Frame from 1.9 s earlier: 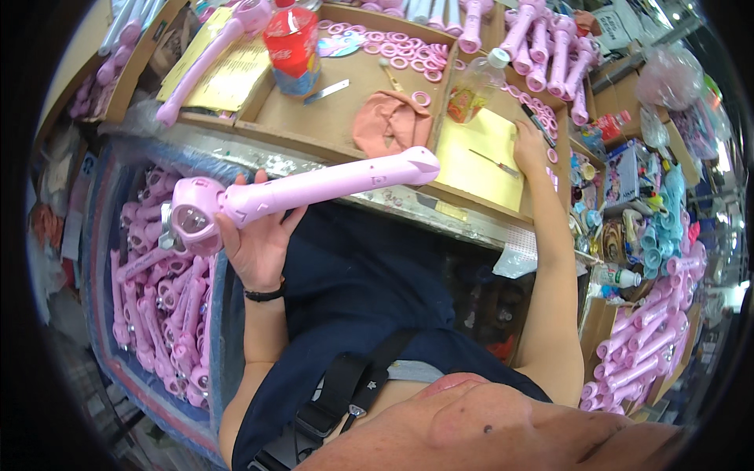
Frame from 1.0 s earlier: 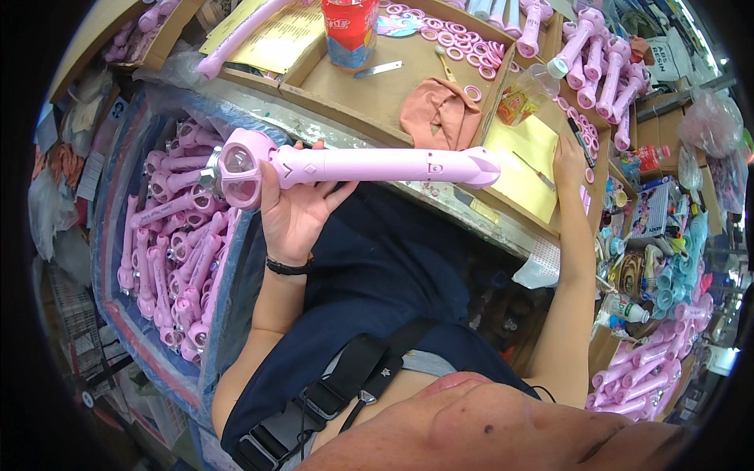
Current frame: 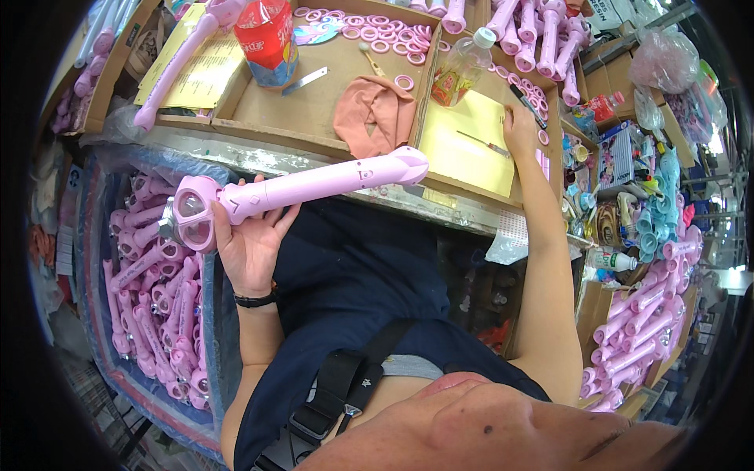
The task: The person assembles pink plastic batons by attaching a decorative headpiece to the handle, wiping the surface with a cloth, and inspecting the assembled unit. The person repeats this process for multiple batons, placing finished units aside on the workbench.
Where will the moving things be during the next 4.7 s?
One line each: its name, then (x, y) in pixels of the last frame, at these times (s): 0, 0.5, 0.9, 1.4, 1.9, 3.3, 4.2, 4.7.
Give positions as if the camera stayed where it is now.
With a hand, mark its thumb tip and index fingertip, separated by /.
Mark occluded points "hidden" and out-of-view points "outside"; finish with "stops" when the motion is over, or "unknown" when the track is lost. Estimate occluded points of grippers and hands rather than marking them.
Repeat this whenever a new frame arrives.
right hand: (508, 114)/(506, 105) (508, 114)/(507, 105) (507, 113)/(504, 106) (513, 119)/(514, 106) (512, 116)/(512, 108) (489, 169)/(491, 163) (380, 182)/(384, 175) (376, 183)/(381, 174)

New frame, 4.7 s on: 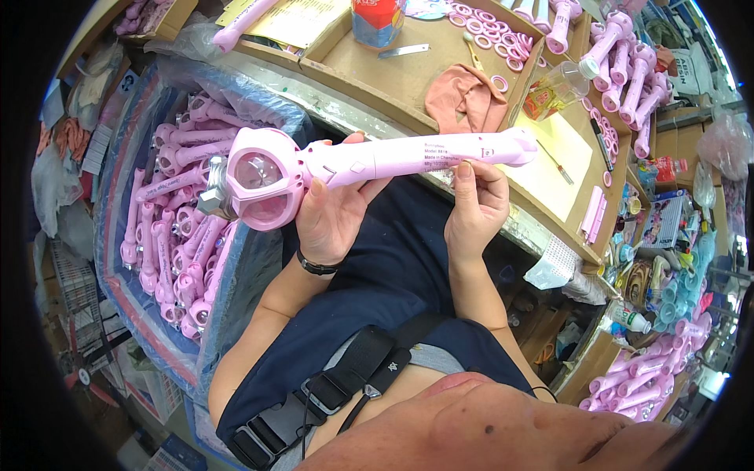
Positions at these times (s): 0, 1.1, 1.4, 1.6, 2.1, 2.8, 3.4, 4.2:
pink toy baton with round headpiece: (377, 160) (352, 163) (377, 82) (394, 83) (391, 106) (364, 120) (350, 146) (439, 141)
left hand: (308, 181)/(331, 137) (280, 195)/(305, 129) (319, 82)/(337, 47) (396, 110)/(347, 63) (382, 112)/(414, 159) (354, 112)/(375, 99) (323, 96)/(347, 86) (431, 179)/(439, 171)
right hand: (462, 171)/(469, 164) (494, 165)/(531, 146) (416, 187)/(428, 153) (386, 189)/(407, 161) (382, 225)/(393, 197) (382, 235)/(407, 191) (402, 252)/(395, 200) (488, 225)/(495, 215)

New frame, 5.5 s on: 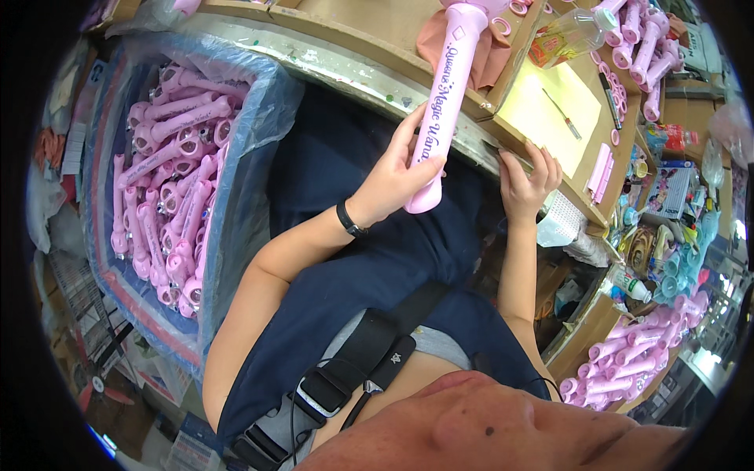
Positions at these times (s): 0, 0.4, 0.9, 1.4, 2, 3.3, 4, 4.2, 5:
pink toy baton with round headpiece: (448, 88) (467, 79) (540, 36) (645, 48) outside outside stops
yellow label sheet: (550, 112) (550, 112) (550, 112) (550, 112) (550, 112) (550, 112) (606, 117) (624, 149) (569, 136)
thin craft knife: (562, 114) (562, 114) (562, 114) (562, 114) (562, 114) (569, 133) hidden hidden (634, 158)
left hand: (440, 152)/(429, 108) (446, 167)/(442, 138) (413, 102)/(415, 87) (426, 74)/(426, 51) (423, 76)/(421, 57) (423, 68)/(420, 56) (441, 62)/(445, 43) (504, 79)/(508, 35) (469, 145)/(487, 125)
right hand: (499, 158)/(508, 155) (435, 192)/(454, 153) (493, 188)/(502, 142) (574, 142)/(585, 119) outside (558, 126)/(568, 131) (625, 146)/(629, 141) (596, 217)/(601, 219) (557, 217)/(575, 194)

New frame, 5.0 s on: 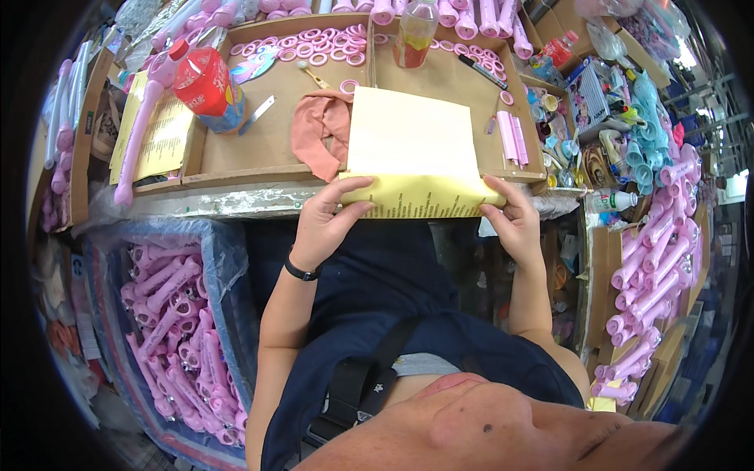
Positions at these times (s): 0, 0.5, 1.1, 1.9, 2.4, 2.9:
yellow label sheet: (415, 153) (432, 134) (428, 128) (430, 113) (431, 111) (428, 96)
clear bottle of amber drink with white cap: (415, 33) (415, 33) (415, 33) (415, 33) (415, 33) (492, 72)
left hand: (367, 205)/(370, 181) (383, 163)/(378, 124) (433, 185)/(435, 177) (400, 125)/(392, 117) (415, 157)/(424, 144) (412, 141)/(415, 132)
right hand: (482, 208)/(485, 179) (488, 189)/(489, 169) (467, 191)/(469, 177) (466, 138)/(468, 137) (426, 50)/(452, 20) (482, 85)/(504, 65)

